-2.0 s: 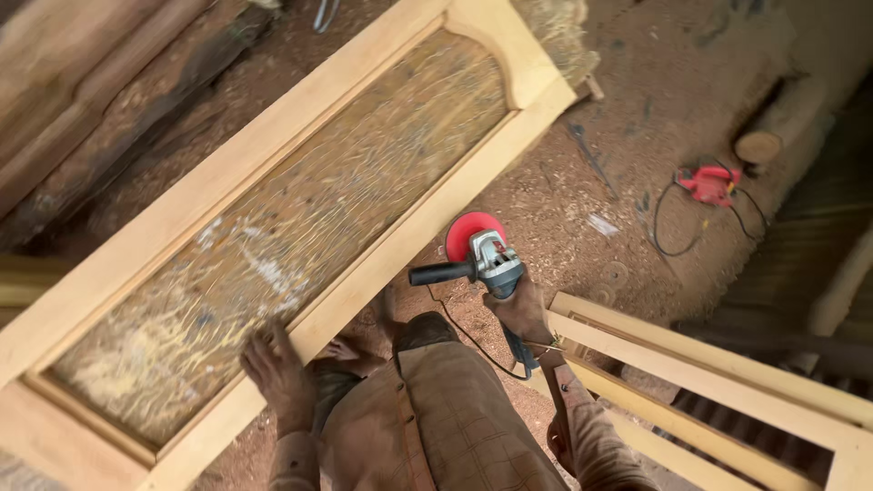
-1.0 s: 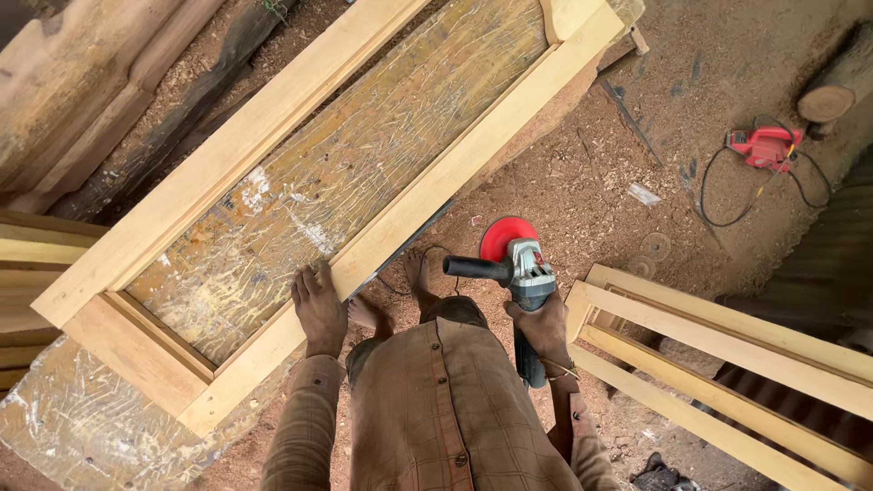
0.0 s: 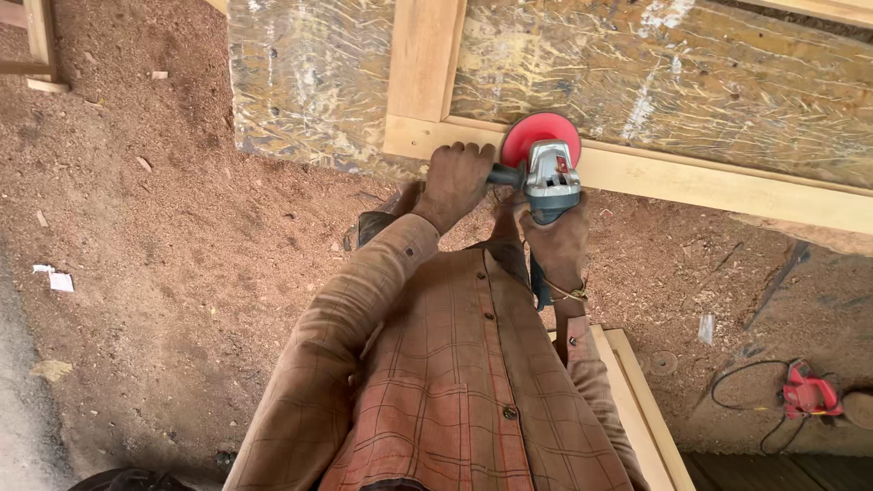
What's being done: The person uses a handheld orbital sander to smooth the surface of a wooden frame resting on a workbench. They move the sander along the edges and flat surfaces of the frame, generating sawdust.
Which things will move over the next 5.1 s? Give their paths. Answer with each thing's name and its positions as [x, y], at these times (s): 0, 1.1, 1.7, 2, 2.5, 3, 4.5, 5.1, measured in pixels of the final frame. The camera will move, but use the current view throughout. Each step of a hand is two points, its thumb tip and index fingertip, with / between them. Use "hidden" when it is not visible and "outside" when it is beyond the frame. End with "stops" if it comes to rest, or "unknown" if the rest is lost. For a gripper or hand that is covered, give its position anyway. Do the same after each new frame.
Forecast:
sander with red disc: [548, 177] [484, 152] [476, 163] [470, 169] [461, 156] [430, 174] outside [455, 0]
left hand: [479, 173]/[479, 157] [417, 170]/[412, 163] [408, 180]/[403, 175] [407, 191]/[403, 184] [399, 183]/[395, 179] [380, 202]/[383, 203] outside [388, 54]/[384, 40]
right hand: [525, 213]/[574, 186] [474, 192]/[509, 168] [465, 197]/[501, 172] [464, 205]/[502, 179] [461, 199]/[493, 167] [444, 208]/[467, 168] [461, 2]/outside [450, 55]/[485, 6]

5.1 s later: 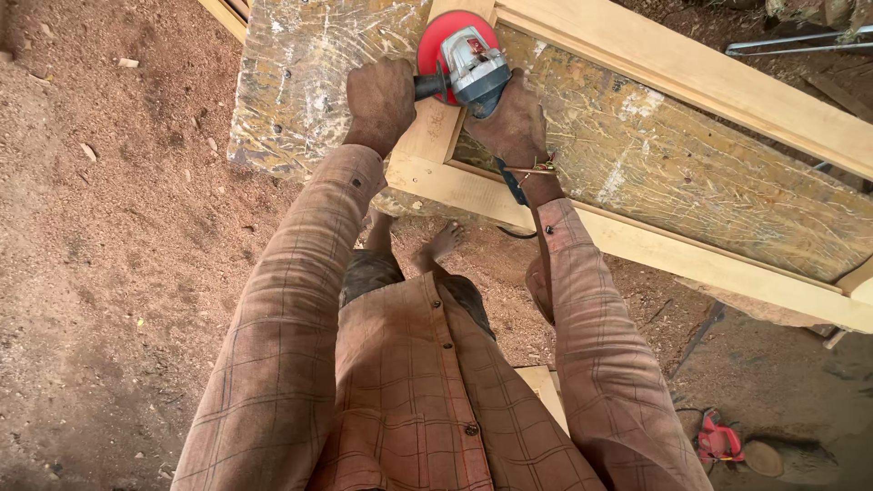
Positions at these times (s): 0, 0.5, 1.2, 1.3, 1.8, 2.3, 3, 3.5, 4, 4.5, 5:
sander with red disc: [471, 68] [462, 120] [499, 242] [522, 262] [521, 242] [472, 186] [481, 84] [467, 144] [455, 186] [447, 233] [489, 142]
left hand: [397, 98]/[395, 85] [397, 151]/[394, 141] [437, 254]/[436, 248] [460, 274]/[461, 268] [463, 242]/[463, 235] [413, 203]/[410, 193] [412, 119]/[412, 111] [406, 175]/[408, 170] [398, 220]/[396, 214] [397, 266]/[394, 251] [432, 168]/[430, 160]
right hand: [460, 116]/[498, 81] [465, 174]/[501, 136] [494, 283]/[526, 258] [514, 304]/[546, 279] [506, 278]/[541, 255] [470, 223]/[504, 201] [485, 136]/[515, 102] [473, 187]/[500, 158] [462, 235]/[495, 198] [458, 274]/[481, 242] [495, 185]/[525, 149]

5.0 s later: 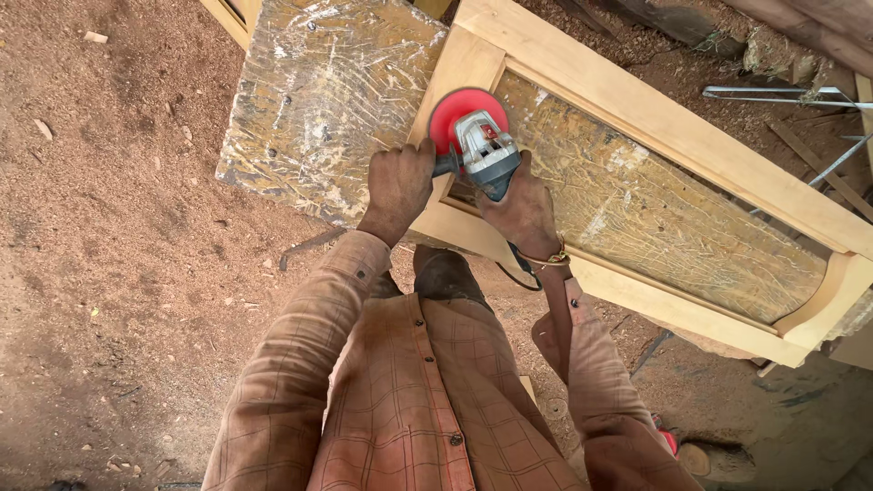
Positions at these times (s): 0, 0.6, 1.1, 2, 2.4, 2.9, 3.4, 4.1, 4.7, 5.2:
sander with red disc: [482, 145] [449, 113] [436, 160] [402, 241] [452, 143] [474, 48] [447, 74] [430, 163] [443, 134] [479, 38]
left hand: [419, 164]/[418, 156] [395, 141]/[390, 132] [386, 191]/[383, 183] [361, 274]/[354, 258] [402, 173]/[393, 160] [404, 72]/[401, 60] [384, 107]/[384, 98] [373, 196]/[371, 187] [386, 159]/[385, 155] [405, 62]/[406, 48]
right hand: [484, 190]/[517, 156] [461, 162]/[494, 115] [453, 210]/[476, 175] [413, 285]/[440, 249] [460, 191]/[493, 152] [477, 107]/[513, 64] [454, 131]/[489, 86] [442, 212]/[470, 177] [452, 186]/[486, 151] [477, 96]/[518, 54]

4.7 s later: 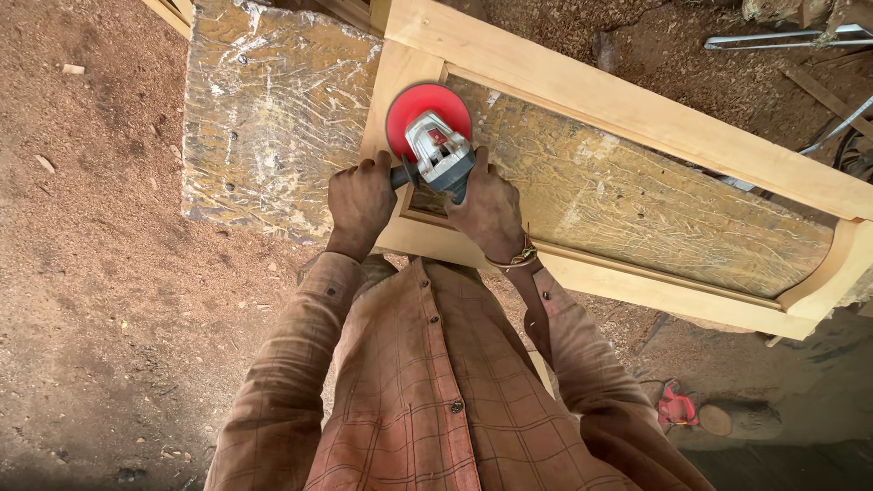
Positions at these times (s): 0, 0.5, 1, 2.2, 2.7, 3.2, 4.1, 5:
sander with red disc: [436, 145] [460, 46] [424, 153] [456, 70] [450, 68] [417, 200] [467, 44] [381, 221]
left hand: [384, 175]/[382, 171] [391, 78]/[390, 64] [368, 189]/[367, 178] [390, 105]/[388, 91] [383, 109]/[385, 90] [368, 233]/[365, 229] [397, 74]/[398, 55] [331, 249]/[328, 240]
right hand: [450, 196]/[480, 157] [465, 105]/[501, 58] [441, 203]/[466, 163] [460, 131]/[498, 85] [461, 131]/[492, 88] [430, 251]/[463, 209] [473, 108]/[513, 61] [395, 266]/[423, 227]

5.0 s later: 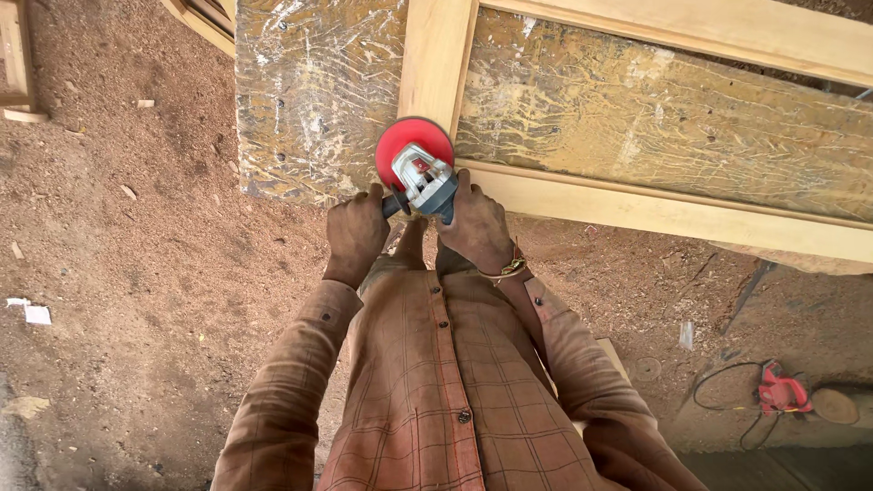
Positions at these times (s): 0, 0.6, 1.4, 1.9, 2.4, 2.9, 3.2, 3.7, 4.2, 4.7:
sander with red disc: [421, 173] [539, 237] [435, 85] outside [401, 144] [418, 3] [550, 36] [659, 35] outside [749, 48]
left hand: [377, 208]/[374, 199] [486, 235]/[485, 229] [381, 118]/[379, 110] [373, 8]/outside [366, 186]/[360, 181] [358, 39]/[358, 25] [484, 57]/[481, 45] [430, 107]/[350, 54] [426, 148]/[360, 117] [419, 157]/[354, 129]
right hand: [438, 214]/[461, 172] [519, 271]/[558, 254] [448, 134]/[476, 94] [454, 22]/outside [426, 179]/[442, 127] [429, 53]/outside [541, 92]/[584, 63] [626, 80]/[687, 62] [486, 54]/[529, 14] [705, 78]/[766, 73]

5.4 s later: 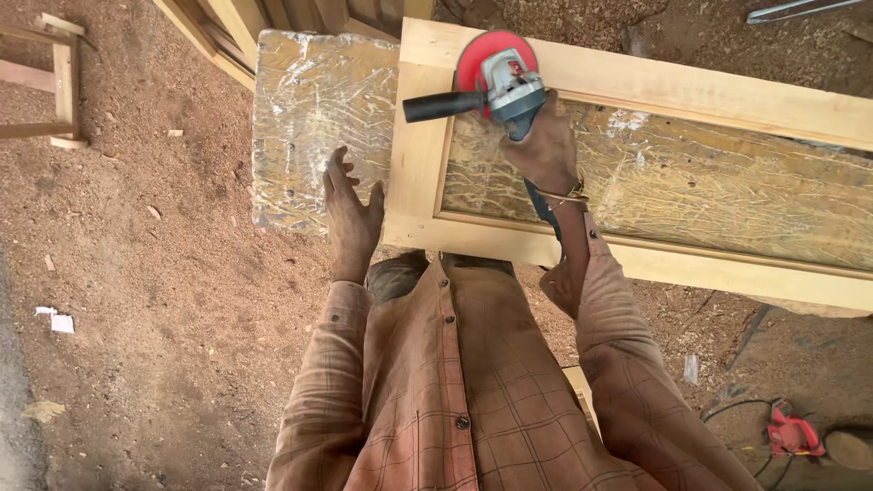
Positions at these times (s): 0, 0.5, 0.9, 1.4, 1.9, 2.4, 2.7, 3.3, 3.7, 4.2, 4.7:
sander with red disc: [507, 85] [430, 181] [463, 111] [415, 214] [414, 237] [450, 129] [444, 186] [515, 275] [584, 346] [577, 340] [560, 335]
left hand: [380, 187]/[343, 147] [380, 206]/[375, 206] [402, 148]/[399, 139] [365, 248]/[360, 245] [377, 273]/[372, 268] [401, 163]/[402, 158] [394, 224]/[392, 221] [402, 279]/[408, 233] [471, 125]/[454, 72] [455, 217]/[436, 165] [435, 280]/[422, 241]
right hand: [507, 139]/[544, 98] [446, 222]/[470, 180] [473, 160]/[499, 113] [432, 253]/[445, 215] [443, 279]/[456, 235] [468, 182]/[492, 135] [461, 235]/[482, 199] [506, 316]/[541, 289] [553, 377]/[601, 363] [545, 371]/[598, 359] [534, 369]/[576, 349]

